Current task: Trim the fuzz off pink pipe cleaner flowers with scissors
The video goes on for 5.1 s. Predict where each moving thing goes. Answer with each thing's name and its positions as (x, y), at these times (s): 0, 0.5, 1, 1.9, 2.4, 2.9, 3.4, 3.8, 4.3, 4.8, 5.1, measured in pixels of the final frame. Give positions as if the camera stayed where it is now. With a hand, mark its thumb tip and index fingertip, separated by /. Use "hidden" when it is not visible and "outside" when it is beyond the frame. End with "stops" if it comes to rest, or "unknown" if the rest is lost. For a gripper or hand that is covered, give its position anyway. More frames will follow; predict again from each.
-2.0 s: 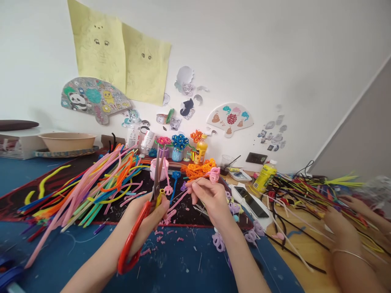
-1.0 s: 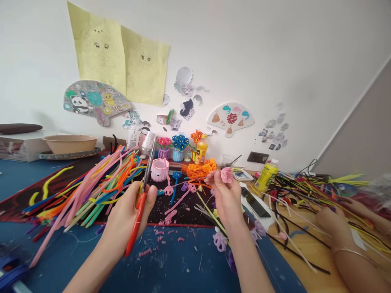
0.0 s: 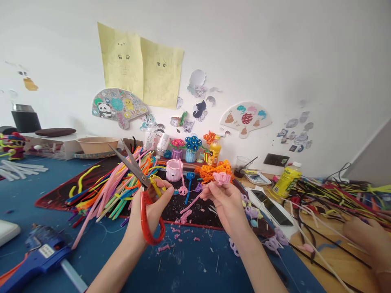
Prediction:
red and yellow handled scissors: (147, 184) (149, 183) (146, 182) (194, 172) (201, 191) (200, 190) (202, 195) (202, 197) (202, 196) (200, 193) (199, 193)
pink pipe cleaner flower: (222, 178) (203, 223) (199, 228) hidden hidden hidden hidden hidden hidden hidden hidden
left hand: (176, 187)/(165, 188) (181, 191)/(169, 193) (178, 188)/(165, 191) (196, 177)/(191, 178) (204, 195)/(188, 198) (205, 196)/(187, 199) (205, 198)/(187, 198) (203, 201)/(188, 198) (201, 201)/(188, 202) (202, 201)/(184, 200) (198, 201)/(184, 199)
right hand: (210, 184)/(209, 188) (190, 211)/(198, 215) (186, 212)/(190, 215) (206, 182)/(207, 184) (210, 181)/(212, 181) (211, 181)/(212, 179) (215, 179)/(219, 180) (207, 185)/(212, 183) (208, 186)/(211, 184) (208, 186)/(209, 186) (206, 188)/(206, 188)

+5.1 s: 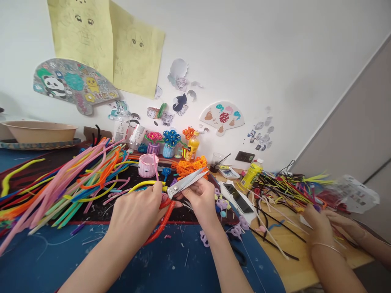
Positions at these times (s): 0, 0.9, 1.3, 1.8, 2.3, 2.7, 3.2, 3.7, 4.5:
red and yellow handled scissors: (172, 191) (153, 176) (158, 185) (159, 186) (159, 186) (159, 186) (160, 188) (161, 188) (160, 194)
pink pipe cleaner flower: hidden (168, 208) (189, 200) hidden hidden hidden hidden hidden hidden
left hand: (170, 199)/(155, 199) (161, 181)/(148, 189) (163, 188)/(150, 194) (163, 191)/(149, 202) (163, 191)/(149, 203) (164, 190)/(147, 204) (164, 193)/(151, 204) (166, 193)/(153, 203) (170, 195)/(151, 214)
right hand: (179, 186)/(180, 186) (182, 181)/(185, 184) (185, 178)/(184, 179) (189, 178)/(186, 178) (190, 177)/(186, 178) (193, 177)/(187, 178) stops

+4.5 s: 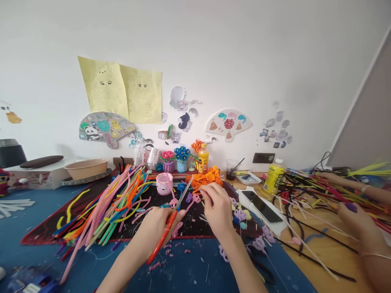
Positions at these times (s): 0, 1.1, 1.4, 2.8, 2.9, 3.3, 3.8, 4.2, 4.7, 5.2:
red and yellow handled scissors: (175, 210) (142, 246) hidden (139, 247) stops
pink pipe cleaner flower: hidden (214, 205) (220, 218) (227, 250) (229, 249) (226, 238) (229, 243) (227, 258) (225, 261) (230, 253)
left hand: (183, 211)/(169, 229) (130, 255)/(128, 253) unknown
right hand: (204, 192)/(198, 192) (223, 186)/(223, 186) (243, 198)/(241, 199) (224, 262)/(221, 223) (227, 260)/(224, 223) (234, 251)/(225, 228) (233, 258)/(230, 229) (230, 263)/(220, 241) (227, 262)/(218, 246) (234, 255)/(224, 237)

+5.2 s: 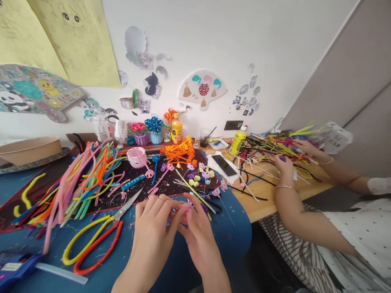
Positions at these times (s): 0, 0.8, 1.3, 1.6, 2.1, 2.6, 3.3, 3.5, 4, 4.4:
pink pipe cleaner flower: (188, 209) (196, 177) hidden hidden hidden hidden hidden hidden (197, 175) (197, 175)
pink pipe cleaner flower: (170, 167) (170, 167) (170, 167) (169, 168) (168, 171) (168, 188) (190, 175) (191, 175) (179, 181) (166, 185)
left hand: (181, 209)/(181, 211) (154, 219)/(153, 209) (131, 217)/(137, 218) (126, 220)/(132, 221) (135, 213)/(140, 213) (145, 173)/(147, 179) (152, 178)/(158, 181) (160, 168)/(165, 168) (168, 173)/(171, 175) (159, 176)/(160, 182)
right hand: (189, 210)/(185, 199) (192, 181)/(186, 176) (171, 170)/(165, 167) (160, 179)/(156, 181) (162, 171)/(164, 175) (155, 192)/(154, 191) (183, 172)/(179, 171) (185, 171)/(182, 170) (173, 179)/(172, 175) (162, 186)/(162, 182)

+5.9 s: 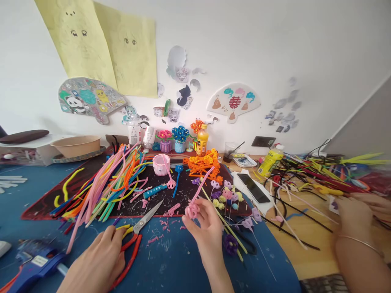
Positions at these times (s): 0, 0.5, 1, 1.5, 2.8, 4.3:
red and yellow handled scissors: (138, 228) (100, 227) (166, 222) (172, 228) (172, 226) (170, 230)
pink pipe cleaner flower: (192, 211) (191, 209) (192, 210) (192, 212) (186, 214) (183, 220)
left hand: (120, 249)/(126, 236) (125, 239)/(116, 236) (171, 246)/(163, 229) (175, 251)/(165, 240) (171, 241)/(166, 240) (169, 249)/(164, 247)
right hand: (185, 216)/(194, 205) (184, 215)/(193, 205) (184, 216)/(194, 204) (185, 217)/(190, 205) (183, 223)/(183, 209) (185, 210)/(184, 212)

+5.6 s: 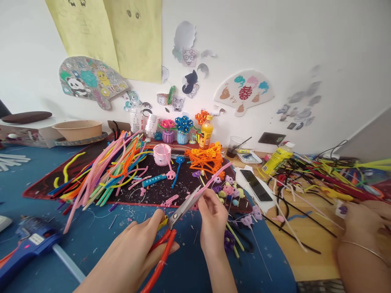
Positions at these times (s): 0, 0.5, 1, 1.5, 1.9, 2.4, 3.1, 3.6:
pink pipe cleaner flower: (195, 203) (194, 202) (195, 202) (194, 203) (193, 204) (192, 206) (191, 206) (188, 207)

